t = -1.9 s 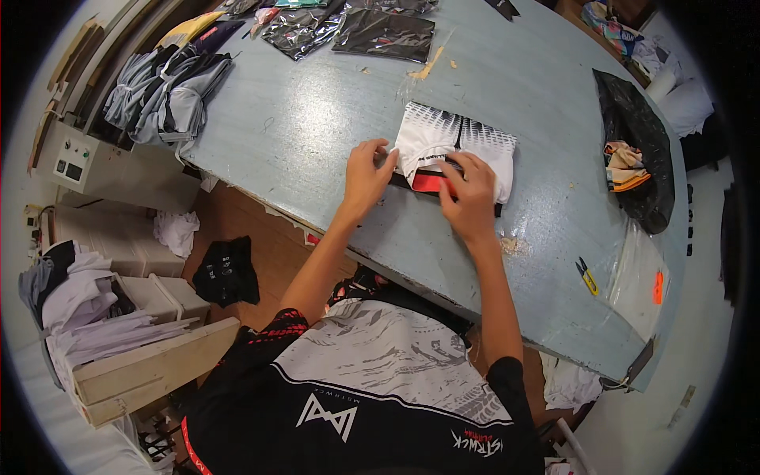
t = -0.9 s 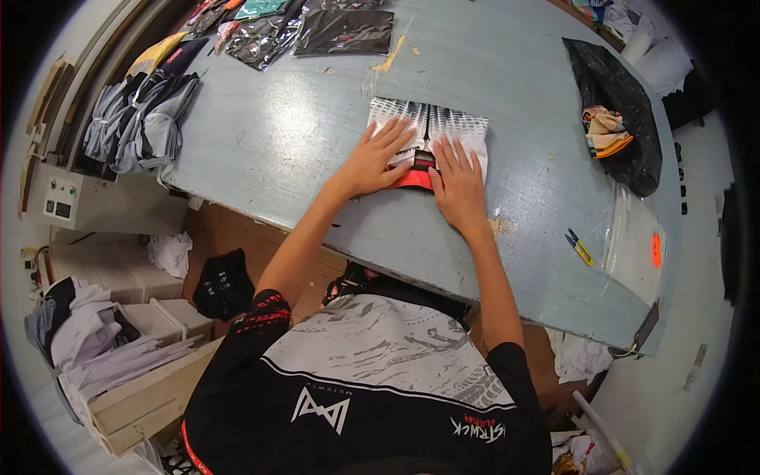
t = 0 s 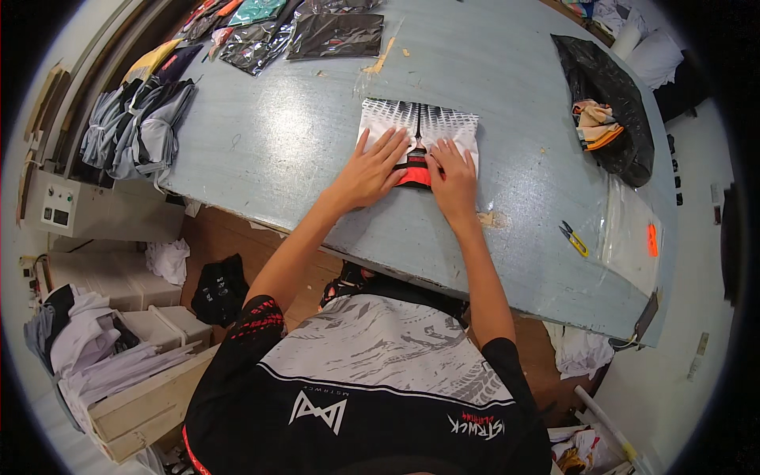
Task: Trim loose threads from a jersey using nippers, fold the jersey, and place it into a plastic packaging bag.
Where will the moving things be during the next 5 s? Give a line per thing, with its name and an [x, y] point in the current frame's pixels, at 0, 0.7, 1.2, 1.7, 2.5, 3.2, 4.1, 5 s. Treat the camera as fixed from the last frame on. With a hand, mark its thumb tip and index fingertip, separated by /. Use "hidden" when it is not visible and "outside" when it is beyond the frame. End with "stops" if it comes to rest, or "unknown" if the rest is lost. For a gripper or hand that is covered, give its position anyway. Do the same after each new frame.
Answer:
clear plastic packaging bag: hidden hidden hidden hidden hidden [630, 235] [632, 235] [516, 220]
left hand: [403, 170]/[407, 138] [380, 168]/[368, 146] [382, 172]/[386, 155] [397, 166]/[397, 146] [536, 209]/[542, 189] [538, 220]/[543, 207] [533, 246]/[539, 233] [515, 166]/[519, 173]
right hand: [429, 159]/[434, 148] [427, 173]/[436, 151] [428, 170]/[437, 149] [440, 174]/[451, 155] [574, 192]/[587, 191] [604, 218]/[609, 218] [614, 221]/[616, 221] [539, 225]/[545, 223]

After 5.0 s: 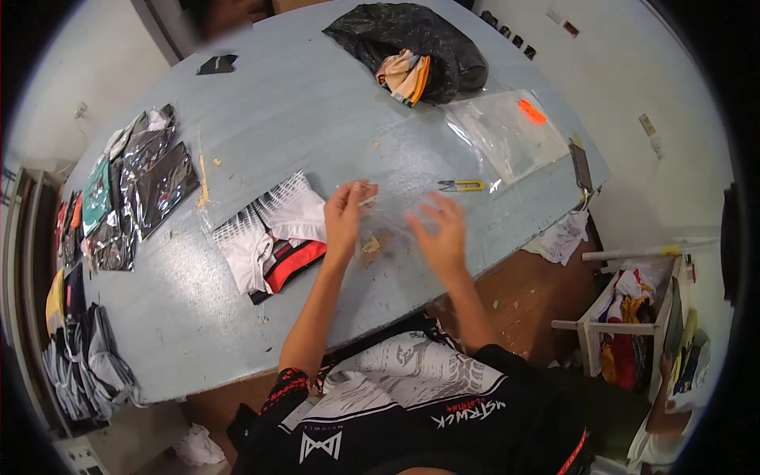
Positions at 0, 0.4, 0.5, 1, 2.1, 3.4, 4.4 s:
clear plastic packaging bag: [398, 226] [358, 265] [346, 276] [360, 281] [350, 280] [348, 286] [155, 191]
left hand: [360, 188]/[370, 187] [261, 280]/[270, 274] [256, 294]/[263, 288] [279, 310]/[281, 302] [279, 315]/[277, 308] [261, 308]/[255, 303] [90, 249]/[105, 228]
right hand: [419, 213]/[423, 206] [490, 184]/[492, 174] [490, 179]/[493, 165] [482, 167]/[481, 155] [408, 214]/[417, 202] [426, 220]/[423, 214] [228, 139]/[204, 145]

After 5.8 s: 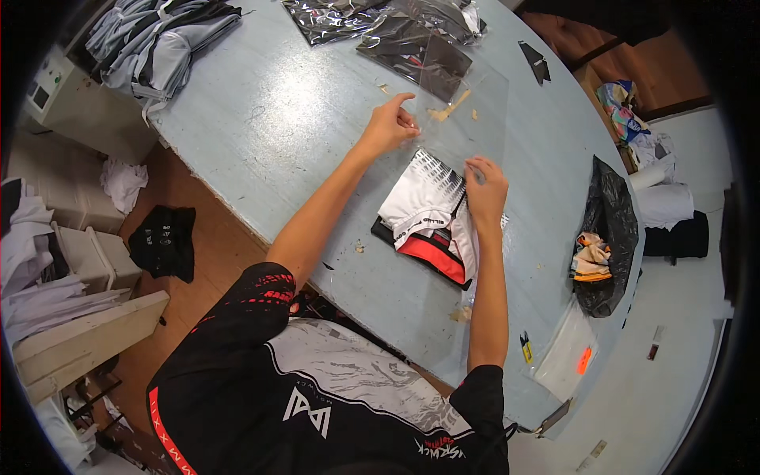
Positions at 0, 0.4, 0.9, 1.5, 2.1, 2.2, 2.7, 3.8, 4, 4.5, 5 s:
folded white, black and red jersey: [432, 220] [432, 220] [438, 217] [439, 224] [436, 230] [433, 231] [420, 245] [418, 288] [451, 241] [453, 246] [457, 238]
clear plastic packaging bag: [461, 119] [473, 142] [479, 152] [484, 156] [465, 190] [460, 197] [421, 251] [418, 290] [435, 263] stops
left hand: [416, 134]/[413, 98] [423, 147]/[416, 115] [429, 166]/[425, 120] [434, 173]/[436, 139] [417, 170]/[422, 150] [415, 170]/[422, 150] [415, 183]/[416, 171] [363, 275]/[365, 260] [356, 287]/[354, 276] [377, 250]/[376, 252] [342, 254]/[351, 234]
right hand: [471, 168]/[472, 161] [476, 200]/[474, 188] [505, 223]/[508, 217] [505, 230]/[507, 225] [494, 254]/[502, 247] [502, 234]/[514, 228] [484, 245]/[486, 233] [449, 334]/[456, 320] [444, 339]/[446, 331] [468, 307]/[460, 308] [486, 331]/[495, 320]

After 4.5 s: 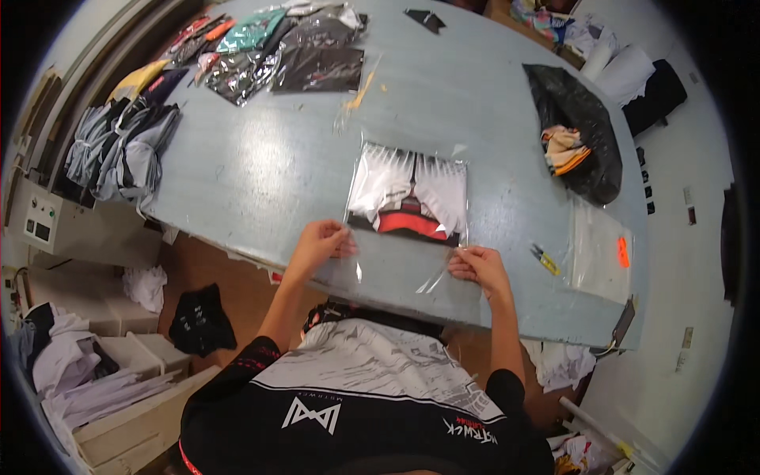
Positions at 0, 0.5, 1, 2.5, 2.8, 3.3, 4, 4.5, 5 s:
folded white, black and red jersey: [408, 194] [409, 187] [414, 189] [400, 266] stops
clear plastic packaging bag: [406, 220] [403, 221] [404, 231] [401, 230] [397, 230] [401, 230] [405, 226] [403, 236] [403, 236]
left hand: [348, 228]/[350, 231] [320, 243]/[321, 224] [345, 217]/[370, 208] [372, 137]/[381, 131] [374, 141]/[384, 135] [374, 142]/[386, 135] [373, 140]/[383, 135] [357, 140]/[361, 135] [369, 225]/[370, 196]
right hand: [460, 244]/[455, 249] [487, 258]/[490, 243] [471, 245]/[462, 230] [378, 133]/[375, 126] [377, 135]/[375, 129] [380, 137]/[377, 132] [442, 118]/[441, 118] [588, 239]/[596, 236] [458, 242]/[470, 218]

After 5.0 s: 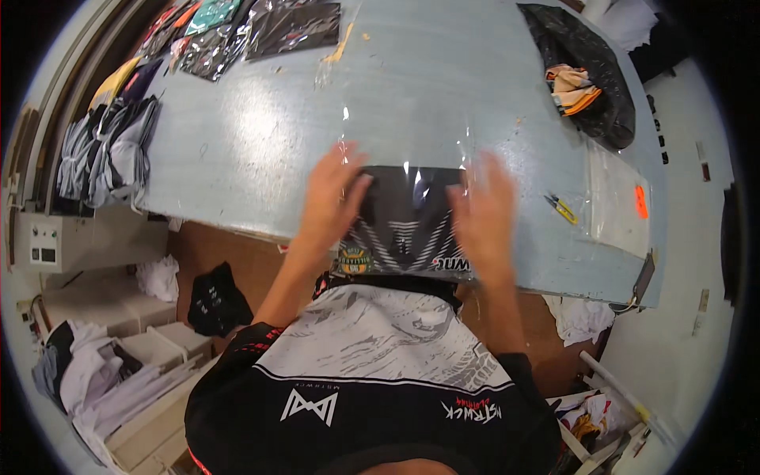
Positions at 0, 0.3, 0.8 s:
left hand: [364, 180]/[361, 149] [383, 201]/[371, 165] [343, 155]/[339, 142]
right hand: [465, 192]/[476, 164] [424, 202]/[434, 170] [467, 166]/[465, 160]

